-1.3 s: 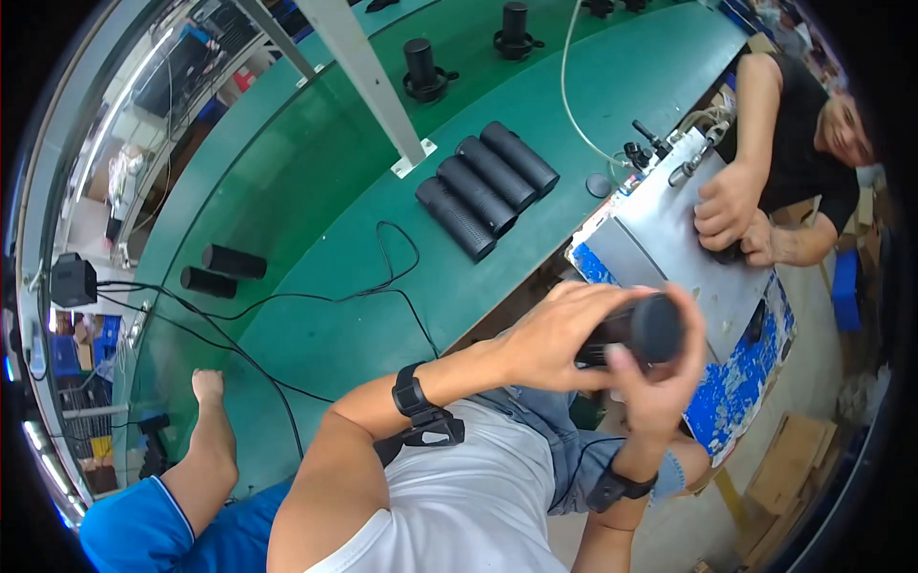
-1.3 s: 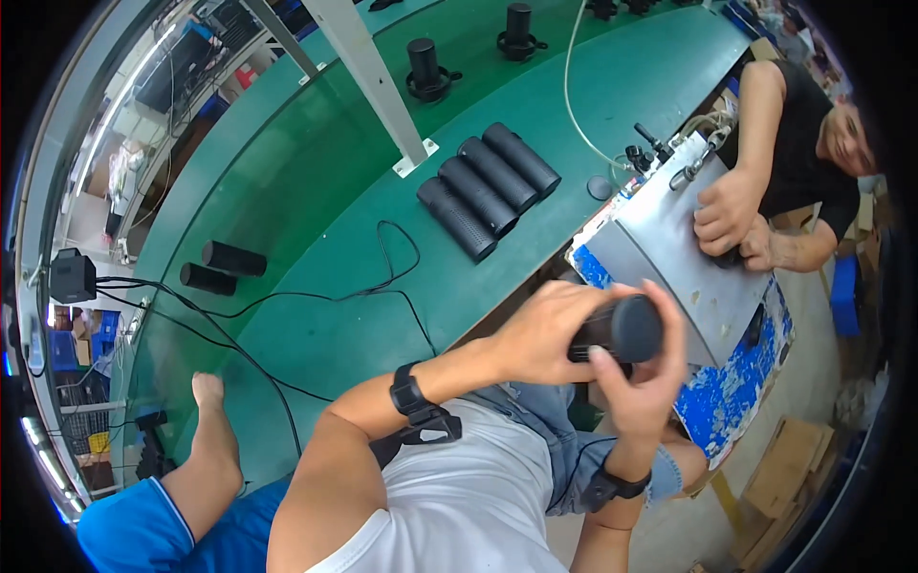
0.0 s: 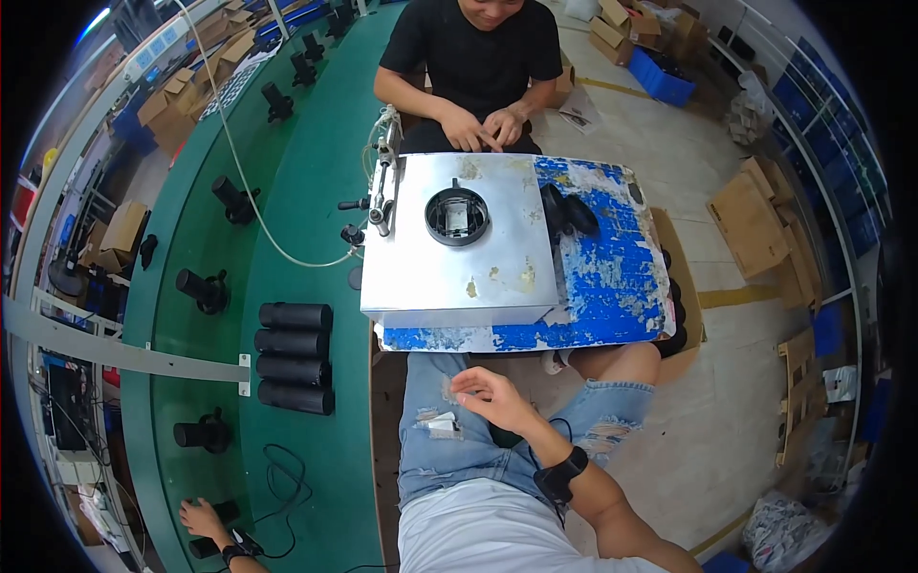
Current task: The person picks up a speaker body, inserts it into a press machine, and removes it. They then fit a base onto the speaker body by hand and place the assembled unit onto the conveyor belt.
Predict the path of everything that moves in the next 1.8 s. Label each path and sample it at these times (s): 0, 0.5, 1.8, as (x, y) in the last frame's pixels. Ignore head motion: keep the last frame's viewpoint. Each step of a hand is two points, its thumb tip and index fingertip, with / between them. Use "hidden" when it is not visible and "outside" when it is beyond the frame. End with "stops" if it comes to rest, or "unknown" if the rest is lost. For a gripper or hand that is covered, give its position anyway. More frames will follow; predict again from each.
black cylindrical speaker body: (217, 514) (216, 508) (546, 329)
left hand: (199, 503)/(187, 504) (199, 504)/(192, 505) (503, 377)/(507, 333)
right hand: (460, 401)/(456, 385) (460, 398)/(455, 385) (610, 351)/(588, 279)

